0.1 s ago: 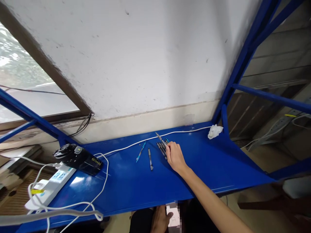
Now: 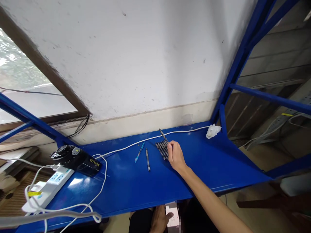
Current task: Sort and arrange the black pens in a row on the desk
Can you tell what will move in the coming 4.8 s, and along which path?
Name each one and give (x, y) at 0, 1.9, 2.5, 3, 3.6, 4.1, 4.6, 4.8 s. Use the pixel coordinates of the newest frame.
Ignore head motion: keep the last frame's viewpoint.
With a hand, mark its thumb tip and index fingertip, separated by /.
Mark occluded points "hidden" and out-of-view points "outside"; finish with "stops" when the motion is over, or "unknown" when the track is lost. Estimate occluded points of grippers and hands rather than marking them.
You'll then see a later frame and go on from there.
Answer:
black gel pen: (164, 137) (171, 143) (169, 146) stops
left hand: (171, 216)/(167, 204) (167, 204)/(165, 197) (168, 219)/(167, 208) (164, 207)/(166, 201) (168, 217)/(167, 211) stops

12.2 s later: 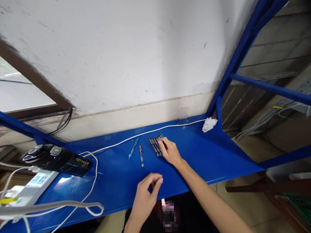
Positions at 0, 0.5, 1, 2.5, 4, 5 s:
black gel pen: (164, 144) (160, 142) (155, 143) (152, 141) (150, 140) (154, 143)
left hand: (162, 181)/(163, 181) (159, 141)/(162, 138) (158, 143)/(154, 138) (153, 139)/(151, 140) (154, 141)/(152, 138) (159, 144)/(158, 142)

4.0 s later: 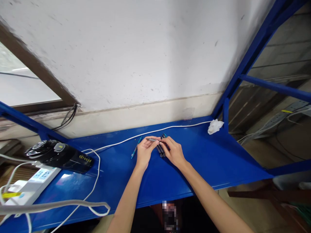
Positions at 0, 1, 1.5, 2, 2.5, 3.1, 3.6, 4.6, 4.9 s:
black gel pen: (155, 140) (158, 143) (158, 142) (155, 141) (154, 141) (153, 140) (154, 140) (160, 136) (169, 137)
left hand: (158, 141)/(156, 139) (163, 144)/(162, 143) (161, 143)/(161, 141) (159, 141)/(158, 139) (158, 140)/(158, 139) (157, 139)/(157, 139) (156, 139)/(156, 138) (151, 138)/(154, 138) (150, 151)/(150, 145)
right hand: (162, 144)/(159, 142) (161, 146)/(163, 146) (161, 146)/(160, 144) (161, 145)/(159, 143) (161, 144)/(159, 142) (161, 144)/(159, 142) (161, 144)/(159, 144) (167, 139)/(166, 142) (178, 134)/(175, 136)

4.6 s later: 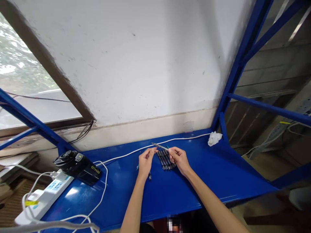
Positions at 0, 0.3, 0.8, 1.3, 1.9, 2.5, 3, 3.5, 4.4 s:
black gel pen: (163, 148) (171, 148) (185, 152) (186, 154) (181, 155) (157, 162) (154, 169) (151, 167) (151, 167)
light blue pen: (142, 158) (142, 158) (142, 158) (142, 161) (141, 167) stops
left hand: (155, 149)/(157, 149) (154, 162)/(154, 156) (153, 177)/(150, 164) (146, 168)/(146, 160) (145, 179)/(143, 170) (151, 185)/(155, 171) (154, 186)/(154, 170) (152, 182)/(153, 170) (152, 183)/(153, 172)
right hand: (169, 150)/(169, 153) (178, 145)/(176, 147) (190, 142)/(189, 151) (192, 146)/(192, 153) (186, 143)/(185, 148) (159, 169)/(155, 163) (156, 186)/(151, 167) (160, 166)/(163, 162) (164, 161)/(162, 161)

